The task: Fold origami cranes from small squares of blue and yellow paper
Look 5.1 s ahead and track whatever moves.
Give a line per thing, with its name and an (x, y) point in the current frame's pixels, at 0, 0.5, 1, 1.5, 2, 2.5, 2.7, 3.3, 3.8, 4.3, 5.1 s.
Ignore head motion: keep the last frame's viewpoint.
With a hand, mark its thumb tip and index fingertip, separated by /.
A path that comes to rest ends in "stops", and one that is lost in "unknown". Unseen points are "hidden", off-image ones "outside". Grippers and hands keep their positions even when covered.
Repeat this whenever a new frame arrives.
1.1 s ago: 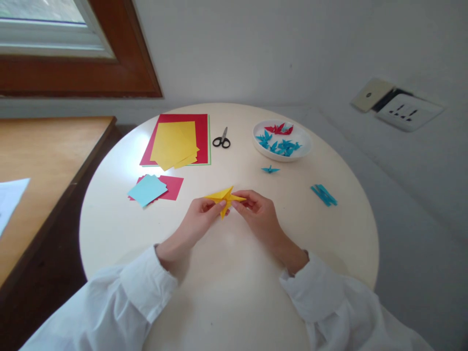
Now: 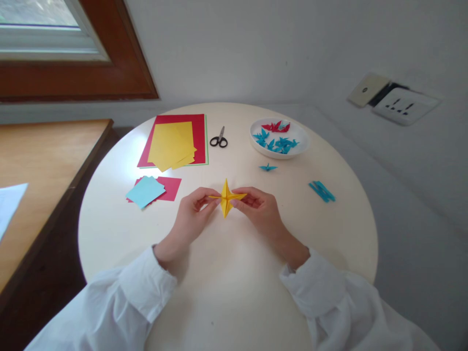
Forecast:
yellow folded origami paper: (226, 198) (228, 202) (225, 205) (228, 205) (229, 202) (226, 202) (225, 203) (227, 200) (228, 199) (234, 192) (230, 193)
left hand: (221, 200)/(221, 198) (221, 204)/(225, 204) (218, 204)/(224, 207) (220, 207)/(226, 210) (223, 204)/(224, 201) (230, 205)/(228, 201) (228, 203)/(226, 201) (227, 202)/(224, 196) (227, 200)/(227, 192) (219, 193)/(222, 194) (220, 196)/(220, 194)
right hand: (230, 201)/(231, 195) (229, 203)/(230, 204) (226, 205)/(228, 205) (230, 204)/(229, 208) (232, 203)/(232, 205) (229, 205)/(231, 201) (230, 206)/(231, 197) (231, 196)/(231, 194) (235, 194)/(234, 191) (241, 189)/(239, 184) (239, 197)/(245, 168)

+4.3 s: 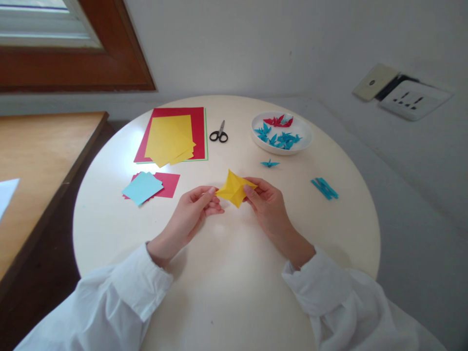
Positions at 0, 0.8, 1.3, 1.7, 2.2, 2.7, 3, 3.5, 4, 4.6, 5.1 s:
yellow folded origami paper: (235, 189) (231, 190) (229, 189) (229, 197) (228, 206) (228, 206) (226, 207) (221, 205) (224, 201) (226, 198) (227, 197)
left hand: (219, 190)/(222, 191) (220, 193)/(220, 191) (220, 190)/(218, 189) (223, 197)/(221, 197) (224, 203)/(224, 199) (225, 202)/(225, 202) (228, 202)/(225, 203) (223, 196)/(216, 195) (224, 197)/(223, 197) (231, 203)/(226, 194) (228, 201)/(224, 196)
right hand: (242, 186)/(240, 181) (240, 194)/(246, 164) (239, 190)/(237, 182) (234, 198)/(231, 196) (229, 202)/(228, 204) (228, 203)/(229, 203) (227, 205)/(230, 206) (225, 208)/(226, 204) (228, 204)/(229, 205) (228, 203)/(232, 201) (229, 204)/(234, 201)

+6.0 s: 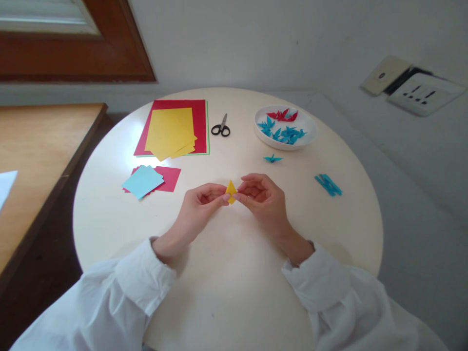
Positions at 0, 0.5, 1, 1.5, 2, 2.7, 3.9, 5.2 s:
left hand: (233, 196)/(231, 193) (236, 199)/(231, 197) (235, 205)/(235, 202) (238, 201)/(233, 210) (226, 188)/(224, 193) (227, 191)/(223, 188) (223, 189)/(222, 193) (228, 193)/(226, 194)
right hand: (233, 196)/(243, 180) (232, 195)/(237, 184) (233, 193)/(236, 199) (235, 191)/(238, 197) (233, 194)/(233, 202) (233, 192)/(235, 201) (229, 197)/(235, 198) (233, 194)/(234, 192)

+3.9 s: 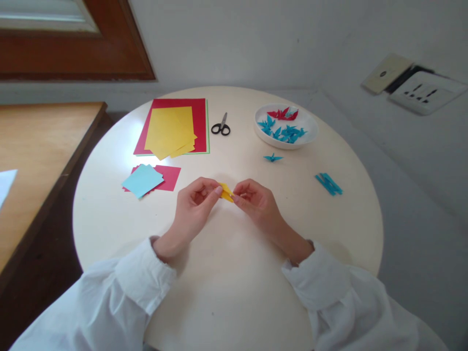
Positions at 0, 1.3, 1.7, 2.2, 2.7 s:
left hand: (223, 189)/(222, 192) (228, 192)/(226, 193) (229, 195)/(223, 192) (232, 194)/(230, 199) (232, 195)/(228, 201)

